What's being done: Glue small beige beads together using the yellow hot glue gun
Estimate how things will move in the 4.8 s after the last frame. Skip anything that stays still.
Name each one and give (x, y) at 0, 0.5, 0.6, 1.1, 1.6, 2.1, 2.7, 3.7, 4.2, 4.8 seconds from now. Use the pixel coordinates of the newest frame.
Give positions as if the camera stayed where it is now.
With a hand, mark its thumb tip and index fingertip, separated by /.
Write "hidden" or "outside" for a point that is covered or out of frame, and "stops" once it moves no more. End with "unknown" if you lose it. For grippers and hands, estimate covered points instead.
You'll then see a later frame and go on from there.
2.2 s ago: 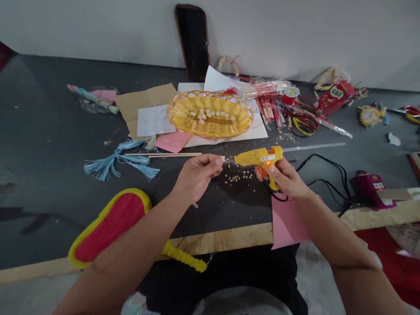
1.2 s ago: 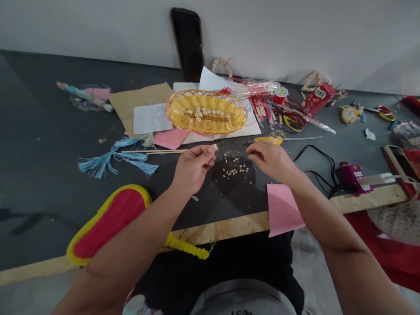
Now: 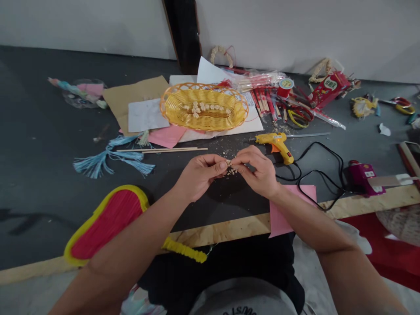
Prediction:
right hand: (234, 164)/(231, 166) (236, 165)/(234, 167) (236, 165)/(235, 169) (235, 168)/(234, 165) (230, 173)/(225, 167) (232, 170)/(227, 164) (232, 170)/(228, 165) (231, 171)/(228, 164) (232, 171)/(226, 166) (229, 175)/(226, 164)

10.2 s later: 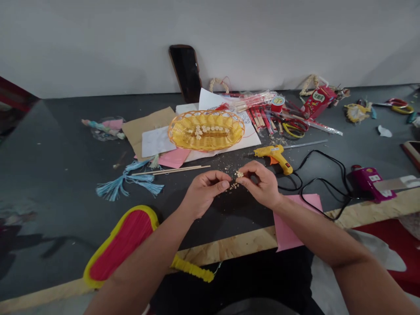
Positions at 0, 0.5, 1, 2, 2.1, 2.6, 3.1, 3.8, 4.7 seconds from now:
glued beige bead cluster: (240, 174) (239, 174) (237, 179) (224, 173) (224, 172) (231, 182) stops
left hand: (232, 184)/(229, 181) (227, 179)/(223, 185) (230, 180)/(230, 181) (227, 176)/(226, 173) (226, 174)/(225, 172) (232, 183)/(228, 187) (233, 185)/(230, 188) (233, 185)/(232, 187) (232, 184)/(232, 184)
right hand: (237, 179)/(239, 175) (238, 177)/(238, 174) (234, 184)/(234, 179) (236, 177)/(237, 182) (248, 166)/(247, 177) (232, 186)/(228, 184) (231, 188)/(226, 183) (230, 190)/(233, 184) (234, 185)/(230, 182)

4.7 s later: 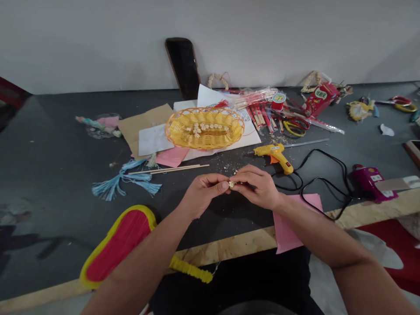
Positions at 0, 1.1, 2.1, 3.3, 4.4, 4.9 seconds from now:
yellow hot glue gun: (274, 152) (274, 152) (274, 152) (274, 152) (271, 150) (282, 139)
glued beige bead cluster: (232, 184) (187, 117) hidden hidden hidden hidden
left hand: (231, 185)/(232, 184) (222, 179)/(230, 181) (218, 176)/(222, 177) (208, 168)/(205, 165) (224, 184)/(229, 181) (228, 189)/(228, 188)
right hand: (234, 186)/(229, 182) (191, 119)/(188, 121) (204, 107)/(198, 109) (238, 170)/(225, 166) (279, 161)/(285, 161) (286, 159)/(286, 156)

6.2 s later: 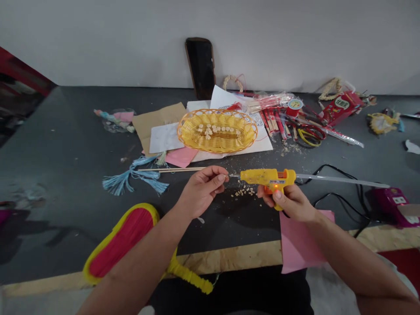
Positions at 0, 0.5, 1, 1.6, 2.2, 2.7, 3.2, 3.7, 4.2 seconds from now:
left hand: (228, 177)/(225, 174) (229, 180)/(225, 174) (229, 181)/(225, 173) (229, 180)/(225, 176) (230, 181)/(223, 179) (230, 182)/(224, 180) (231, 183)/(223, 181) (231, 182)/(220, 180) (231, 182)/(219, 181)
right hand: (275, 193)/(259, 197) (275, 192)/(261, 196) (273, 193)/(259, 197) (273, 193)/(259, 197) (273, 193)/(262, 200) (272, 194)/(270, 205) stops

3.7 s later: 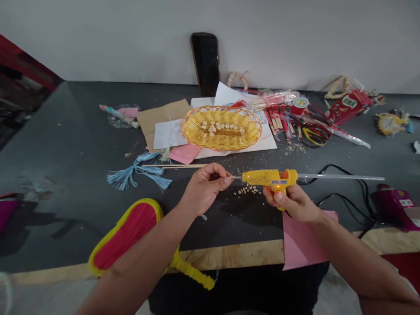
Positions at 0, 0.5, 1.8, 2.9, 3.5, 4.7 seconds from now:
yellow hot glue gun: (274, 180) (274, 180) (298, 160) (292, 154) stops
small beige bead: (232, 178) (232, 177) (228, 171) (227, 171) (237, 183) (239, 187)
left hand: (235, 180)/(224, 177) (235, 180)/(223, 178) (231, 175)/(219, 172) (230, 174)/(219, 171) (240, 186)/(229, 180) (242, 190)/(232, 185)
right hand: (276, 195)/(272, 204) (275, 194)/(272, 204) (297, 166)/(293, 173) (251, 180)/(245, 183) (247, 181)/(246, 182) (244, 187)/(241, 185)

